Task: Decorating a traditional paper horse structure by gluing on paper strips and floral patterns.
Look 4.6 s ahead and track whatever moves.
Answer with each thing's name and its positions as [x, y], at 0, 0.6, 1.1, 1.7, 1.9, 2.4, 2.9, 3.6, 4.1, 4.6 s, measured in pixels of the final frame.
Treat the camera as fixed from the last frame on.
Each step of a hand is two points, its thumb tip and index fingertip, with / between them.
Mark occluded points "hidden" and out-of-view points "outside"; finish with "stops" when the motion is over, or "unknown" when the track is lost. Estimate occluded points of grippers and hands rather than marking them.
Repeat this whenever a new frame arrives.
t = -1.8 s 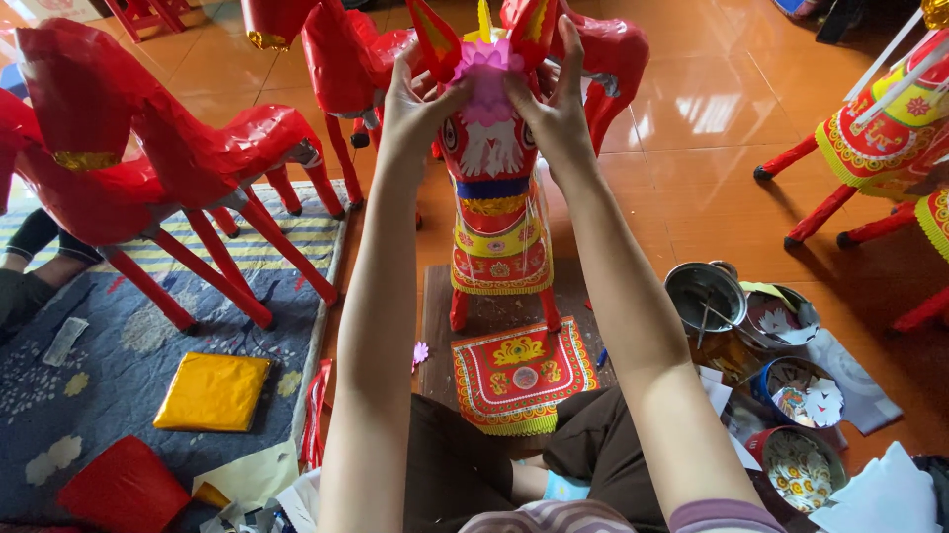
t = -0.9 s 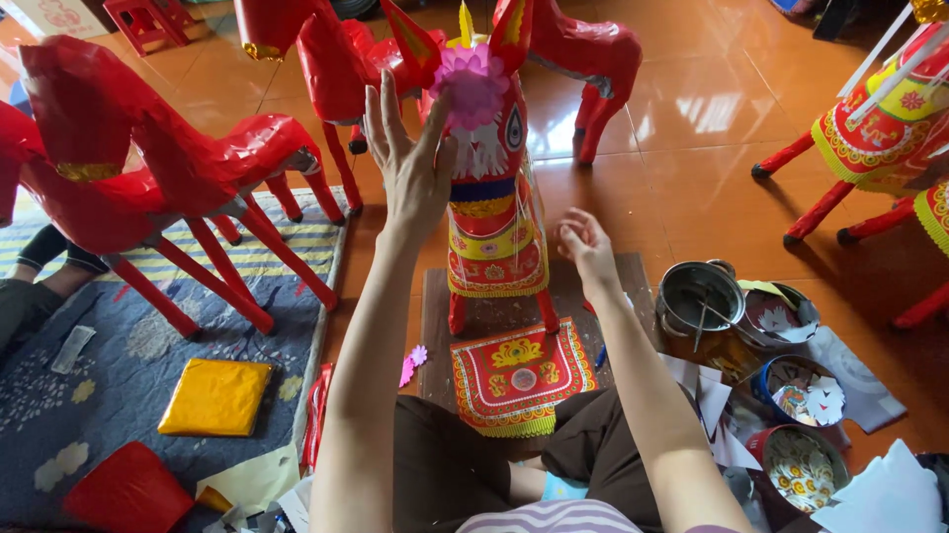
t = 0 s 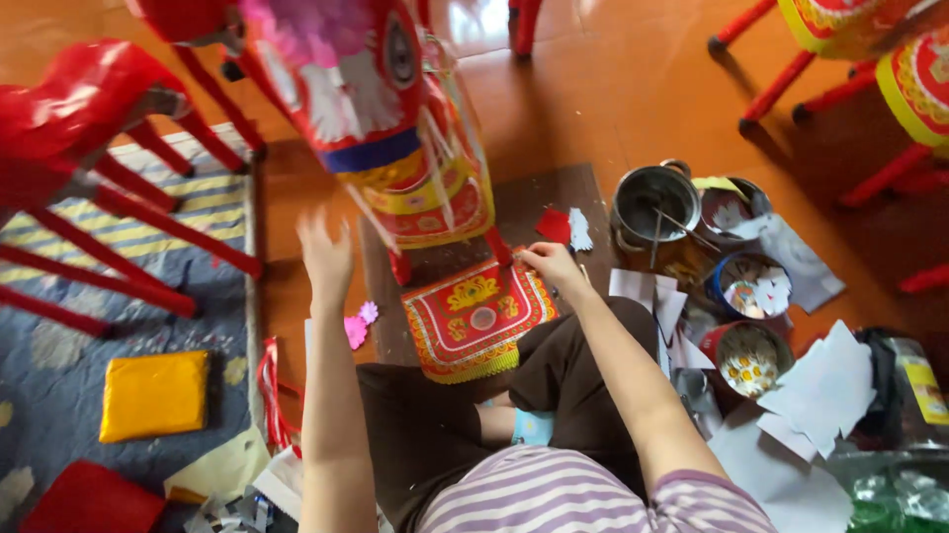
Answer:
decorated red paper horse with pink flower: [403, 148] [397, 125] [516, 43] [716, 39] [697, 39] [694, 33] [680, 36] stops
plain red paper horse: [523, 22] [523, 22] [523, 22] [523, 22] [523, 22] [523, 22] [523, 22] outside outside [476, 150]
left hand: [342, 221]/[322, 206] [424, 269]/[399, 257] [455, 253]/[452, 254] [488, 297]/[483, 305] [486, 297]/[483, 305] [488, 300]/[483, 308] [491, 308]/[486, 314] [500, 308]/[494, 316] [488, 305]/[481, 312] [409, 330]/[408, 327]
right hand: [520, 256]/[520, 258] [487, 255]/[489, 240] [536, 165]/[549, 175] [594, 95]/[603, 99] [590, 91]/[596, 100] [585, 105]/[603, 108] [469, 41]/[459, 34] outside [381, 60]/[385, 59] [389, 222]/[406, 205]

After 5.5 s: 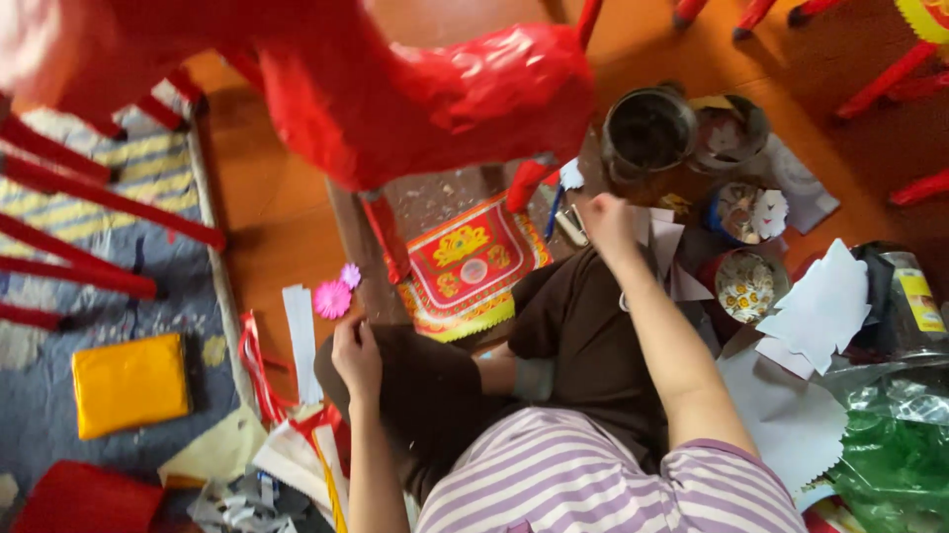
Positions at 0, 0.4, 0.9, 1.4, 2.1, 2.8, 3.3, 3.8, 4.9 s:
plain red paper horse: [415, 104] [415, 104] [415, 104] [409, 109] [403, 106] [412, 115] [405, 116] [403, 116] [397, 112]
long thin glue brush: hidden [658, 146] [629, 173] [435, 172] [302, 146] [319, 129] [540, 184] [485, 205] [577, 169]
left hand: [363, 324]/[363, 318] [370, 311]/[370, 308] [382, 299]/[377, 297] [407, 278]/[388, 261] [401, 273]/[389, 258] [400, 272]/[388, 260] [402, 273]/[395, 264] stops
right hand: [580, 204]/[584, 210] [656, 181]/[654, 164] [649, 214]/[643, 197] [490, 246]/[480, 211] [393, 239]/[369, 204] [408, 216]/[388, 197] [540, 239]/[541, 227] [473, 243]/[478, 239] [568, 228]/[560, 217]

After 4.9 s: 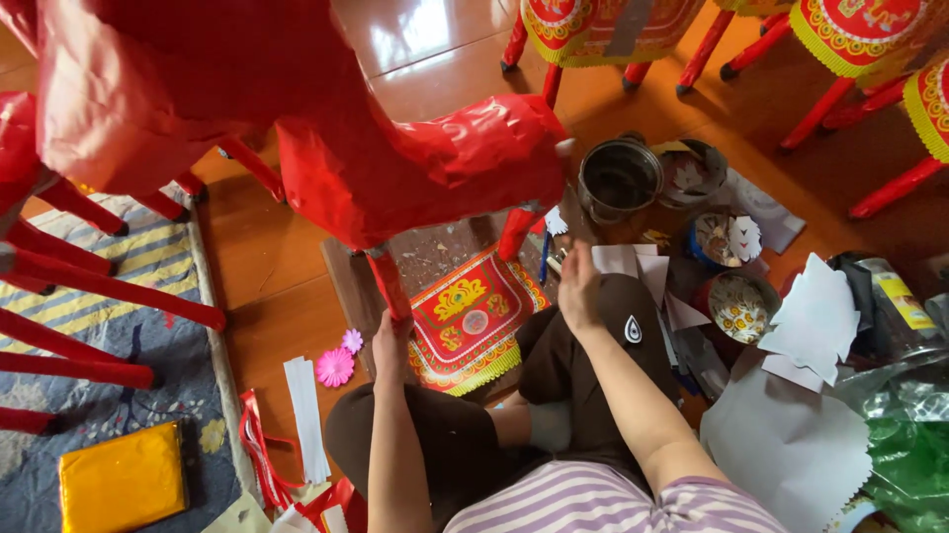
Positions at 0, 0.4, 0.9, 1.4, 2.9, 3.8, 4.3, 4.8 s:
plain red paper horse: [403, 163] [407, 172] [412, 162] [406, 168] [426, 228] stops
long thin glue brush: [569, 200] [574, 193] [395, 267] [614, 186] [472, 308] [486, 340] [453, 298] [498, 345]
left hand: [413, 317]/[403, 311] [411, 316]/[402, 312] [413, 316]/[403, 312] [415, 321]/[405, 318] [391, 387]/[394, 383] [355, 364]/[359, 360] stops
right hand: [570, 255]/[560, 246] [570, 246]/[562, 242] [412, 306]/[415, 301] [630, 226]/[621, 229] [502, 322]/[489, 315] [529, 364]/[512, 349] [483, 321]/[482, 318] [525, 354]/[526, 348]

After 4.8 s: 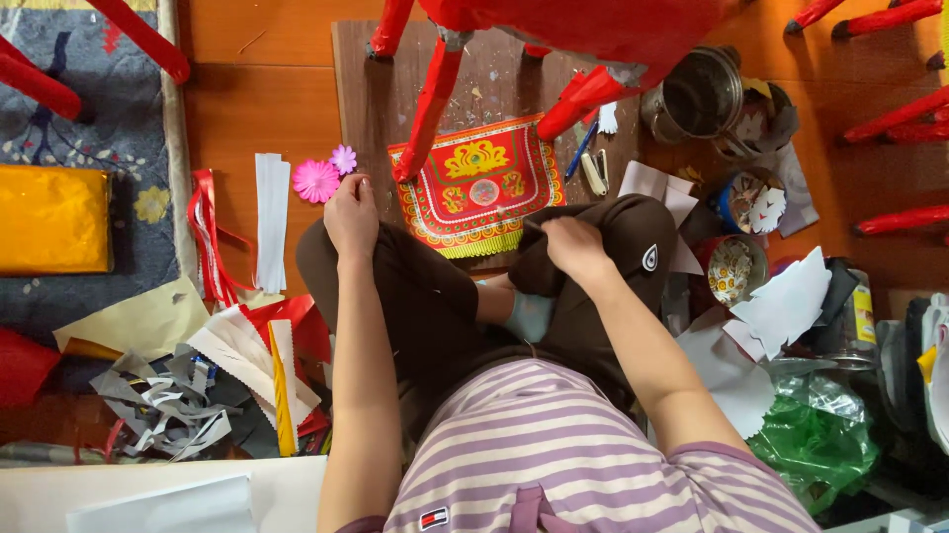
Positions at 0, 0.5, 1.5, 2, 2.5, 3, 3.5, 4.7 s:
long thin glue brush: [520, 216] [492, 175] [702, 126] hidden hidden hidden hidden hidden
left hand: [363, 182]/[368, 180] [365, 182]/[370, 180] [370, 205]/[377, 199] [270, 324]/[263, 322] [246, 398]/[198, 403] [260, 396]/[261, 397] [277, 372]/[280, 375] [474, 263]/[472, 265]
right hand: [548, 234]/[545, 230] [516, 203]/[512, 206] [697, 166]/[702, 154] [530, 213]/[524, 203] [512, 230]/[505, 222] [514, 234]/[507, 225] stops

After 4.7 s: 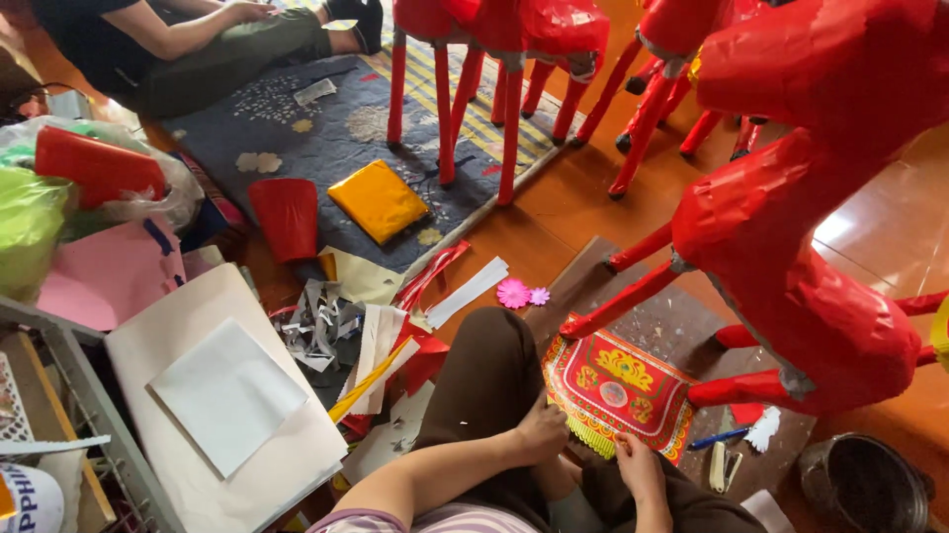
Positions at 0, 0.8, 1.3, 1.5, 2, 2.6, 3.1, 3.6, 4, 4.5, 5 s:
left hand: [566, 432]/[562, 433] [592, 452]/[586, 438] [555, 356]/[556, 346] [537, 337]/[538, 334] [545, 348]/[544, 345] [545, 347]/[544, 344] [546, 345]/[545, 346] [545, 343]/[544, 344] [543, 339]/[537, 349] stops
right hand: [615, 444]/[615, 437] [615, 440]/[614, 434] [614, 438]/[614, 427] [620, 433]/[616, 420] [631, 512]/[608, 479] outside outside outside outside/[685, 527] [680, 523]/[675, 516] [674, 517]/[668, 509]

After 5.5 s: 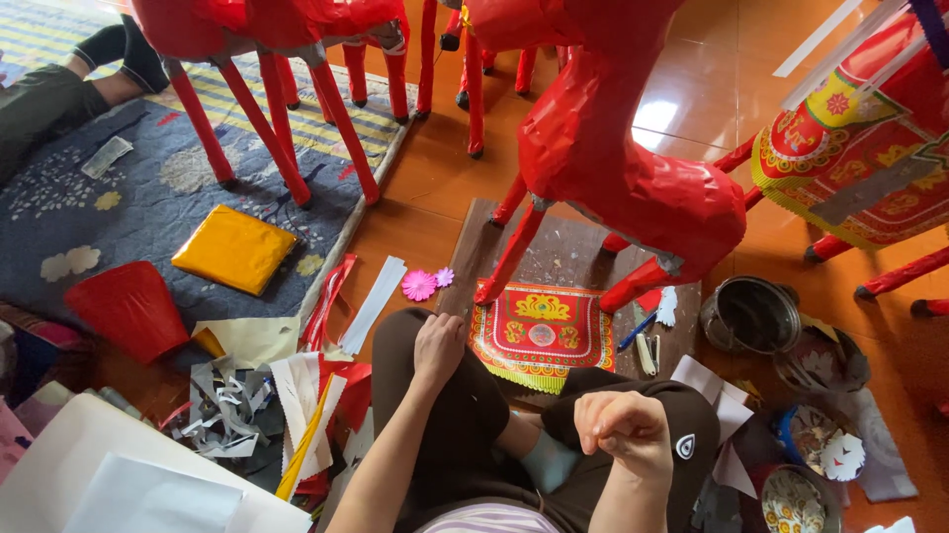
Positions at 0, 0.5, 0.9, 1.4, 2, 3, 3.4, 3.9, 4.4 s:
small grey paper piece: hidden hidden hidden hidden [727, 505] [725, 497] outside outside [554, 344]
left hand: [459, 321]/[458, 336] [460, 324]/[457, 337] [456, 312]/[455, 310] [460, 319]/[461, 316] [467, 319]/[467, 318] [460, 318]/[459, 315] [456, 320]/[456, 318] [466, 312]/[469, 313] [527, 304]/[547, 337]
right hand: [603, 444]/[597, 433] [601, 436]/[595, 428] [700, 427]/[695, 430] [773, 526]/[769, 531] [720, 511]/[732, 513] [715, 499]/[727, 502] [716, 504]/[718, 516] outside [557, 331]/[565, 333]

